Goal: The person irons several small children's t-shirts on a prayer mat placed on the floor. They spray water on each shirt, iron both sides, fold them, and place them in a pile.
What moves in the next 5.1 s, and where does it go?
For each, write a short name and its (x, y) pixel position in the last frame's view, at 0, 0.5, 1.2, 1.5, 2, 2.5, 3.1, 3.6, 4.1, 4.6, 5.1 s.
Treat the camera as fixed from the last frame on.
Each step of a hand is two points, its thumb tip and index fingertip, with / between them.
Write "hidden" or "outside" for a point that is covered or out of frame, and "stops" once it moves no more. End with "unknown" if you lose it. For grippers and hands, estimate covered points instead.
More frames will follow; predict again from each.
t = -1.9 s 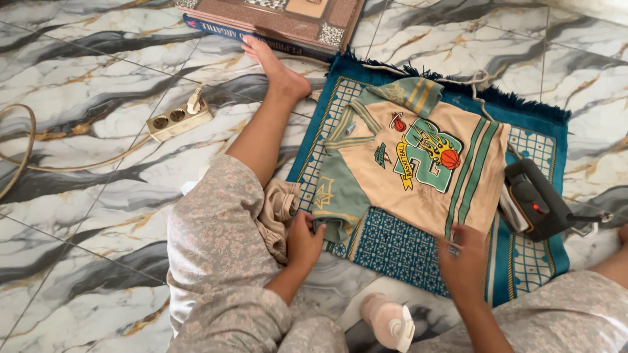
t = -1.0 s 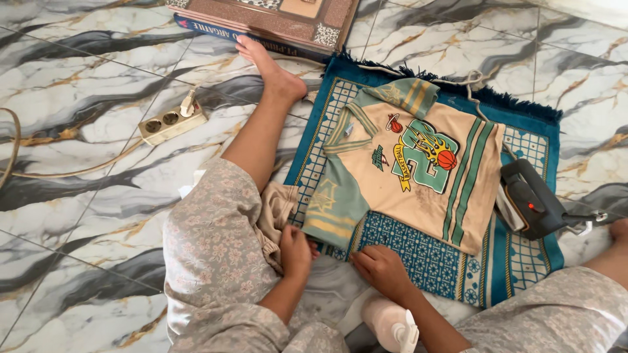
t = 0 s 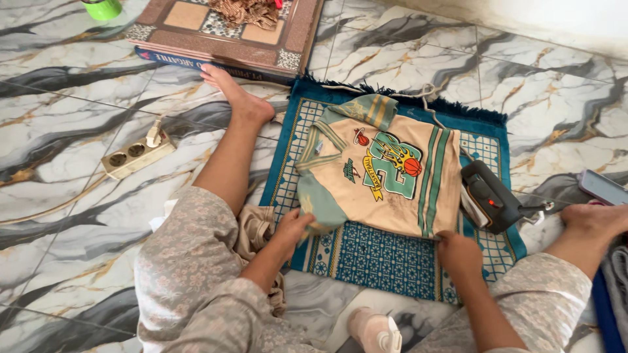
beige and green basketball t-shirt: (381, 169) (381, 184) (372, 176) (369, 185) (369, 185) (369, 185) (369, 185) (369, 185) (369, 185) (354, 169) (349, 171)
pale pink spray bottle: (373, 330) (373, 330) (373, 330) (373, 330) (346, 253) (359, 206) (392, 203) (415, 283) (401, 316) hidden hidden
dark grey clothes iron: (488, 197) (488, 197) (488, 197) (488, 197) (488, 197) (488, 197) (488, 197) (488, 197) (496, 182) (495, 177) (485, 184)
left hand: (313, 216)/(316, 215) (308, 26)/(310, 21) (292, 232)/(278, 204) (312, 295)/(320, 264) (359, 273)/(352, 246) (369, 225)/(354, 207) (398, 223)/(387, 209) (415, 314)/(403, 281) (391, 302)/(394, 294) (454, 137)/(445, 133) (452, 135)/(453, 125)
right hand: (443, 239)/(443, 232) (550, 98)/(548, 97) (459, 243)/(456, 235) (424, 289)/(425, 272) (337, 217)/(345, 207) (353, 174)/(355, 178) (401, 168)/(397, 178) (425, 258)/(425, 257) (502, 168)/(506, 161) (508, 148)/(515, 144) (423, 252)/(430, 250)

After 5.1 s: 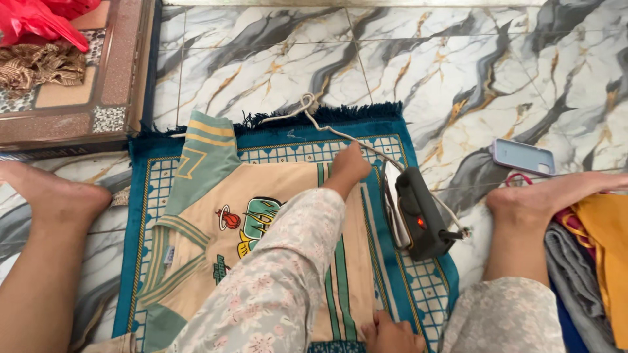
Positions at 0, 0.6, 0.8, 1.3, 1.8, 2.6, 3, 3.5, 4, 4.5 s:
beige and green basketball t-shirt: (255, 235) (279, 247) (274, 242) (268, 262) (270, 266) (270, 266) (270, 266) (281, 259) (276, 334) (275, 263)
dark grey clothes iron: (416, 213) (428, 229) (261, 334) outside outside (271, 280) (338, 334) outside outside outside
left hand: (360, 160)/(359, 145) (149, 316)/(125, 308) (140, 314)/(136, 320) (127, 322)/(118, 324) (133, 321)/(123, 310) (162, 246)/(156, 220) (158, 249)/(145, 223) outside outside (37, 183)/(42, 160)
right hand: (368, 329)/(377, 319) (398, 198)/(434, 207) (223, 345)/(247, 326) outside (347, 325)/(388, 325) (300, 245)/(327, 246) (365, 264)/(401, 272) (390, 298)/(417, 276) (530, 306)/(522, 305) (390, 193)/(379, 196)

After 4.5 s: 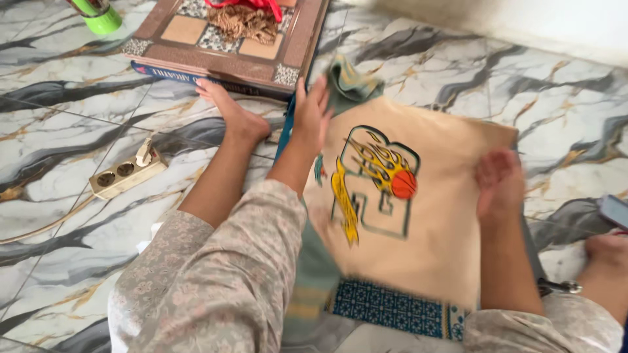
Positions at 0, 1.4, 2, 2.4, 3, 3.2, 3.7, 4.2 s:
beige and green basketball t-shirt: (392, 196) (380, 212) (380, 212) (380, 212) (380, 212) (380, 212) (380, 212) (366, 187)
dark grey clothes iron: (535, 265) (459, 224) (419, 253) (430, 222) (415, 173) (411, 164) (503, 204) (509, 197)
left hand: (315, 87)/(303, 79) (281, 191)/(271, 185) (307, 202)/(306, 179) (363, 225)/(362, 198) (399, 249)/(395, 210) (378, 195)/(375, 171) (340, 158)/(337, 134) (292, 248)/(280, 236)
right hand: (508, 160)/(498, 162) (460, 206)/(471, 209) (403, 245)/(422, 240) (424, 198)/(436, 201) (402, 157)/(418, 156) (400, 146)/(414, 143) (485, 172)/(502, 167) (440, 256)/(436, 247)

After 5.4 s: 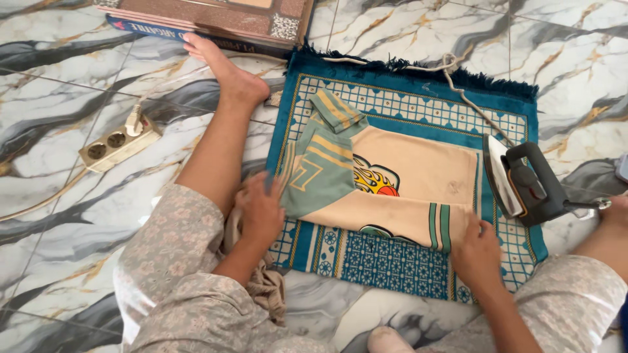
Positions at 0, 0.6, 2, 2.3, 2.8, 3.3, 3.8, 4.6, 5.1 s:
beige and green basketball t-shirt: (378, 181) (375, 185) (375, 185) (382, 161) (381, 157) (377, 186) (376, 188) (377, 191) (342, 167)
pale pink spray bottle: (389, 342) (357, 268) (387, 331) hidden hidden hidden hidden (385, 306) (385, 306)
left hand: (284, 212)/(284, 189) (361, 312)/(353, 265) (236, 65)/(234, 67) (278, 54)/(262, 41) (343, 44)/(338, 42) (303, 203)/(309, 192) (307, 151)/(303, 147) (333, 164)/(319, 130) (298, 131)/(329, 146)
right hand: (454, 237)/(466, 216) (361, 253)/(368, 224) (423, 292)/(420, 257) (449, 147)/(445, 128) (470, 132)/(468, 126) (452, 233)/(450, 223) (350, 171)/(362, 156) (454, 222)/(482, 223) (340, 177)/(359, 153)

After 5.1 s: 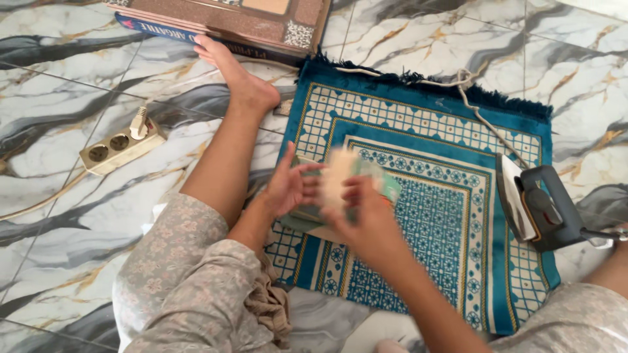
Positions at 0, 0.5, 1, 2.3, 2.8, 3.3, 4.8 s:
beige and green basketball t-shirt: (343, 191) (338, 208) (333, 210) (373, 196) (373, 196) (373, 196) outside
dark grey clothes iron: (538, 206) (538, 206) (538, 206) (459, 181) (387, 185) (386, 162) (510, 243)
left hand: (296, 149)/(329, 165) (311, 191)/(307, 173) (327, 199)/(321, 172) (387, 269)/(387, 236) (399, 288)/(389, 242) (402, 293)/(388, 243) outside
right hand: (342, 207)/(363, 182) (366, 254)/(359, 221) (359, 210)/(375, 186) (445, 161)/(457, 161) (359, 176)/(373, 164) (366, 146)/(387, 141) outside

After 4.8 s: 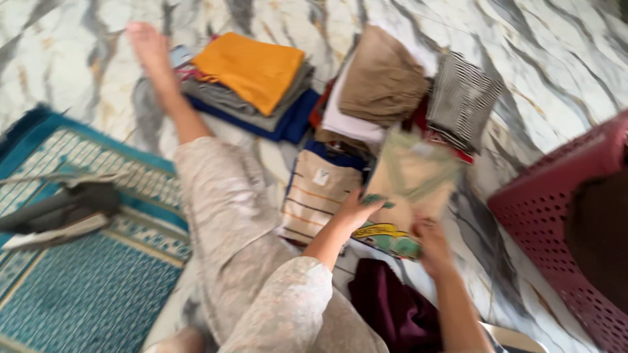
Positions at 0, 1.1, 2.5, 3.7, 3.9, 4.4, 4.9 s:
beige and green basketball t-shirt: (407, 194) (407, 198) (425, 170) (325, 185) (334, 189) (326, 190) (326, 190)
folded blue printed t-shirt: hidden hidden (328, 203) (401, 185) (398, 200) stops
maroon garment: (392, 306) (392, 306) (392, 306) (392, 306) (392, 306) (392, 306) (433, 337)
left hand: (384, 203)/(378, 192) (352, 240)/(349, 225) (320, 198)/(320, 186) (360, 212)/(358, 199) (328, 206)/(316, 188) (311, 181)/(288, 176) (386, 250)/(378, 219)
right hand: (419, 215)/(415, 215) (389, 253)/(414, 230) (463, 158)/(454, 160) (414, 195)/(418, 185) (415, 206)/(418, 195) (388, 220)/(407, 196) (433, 282)/(439, 282)

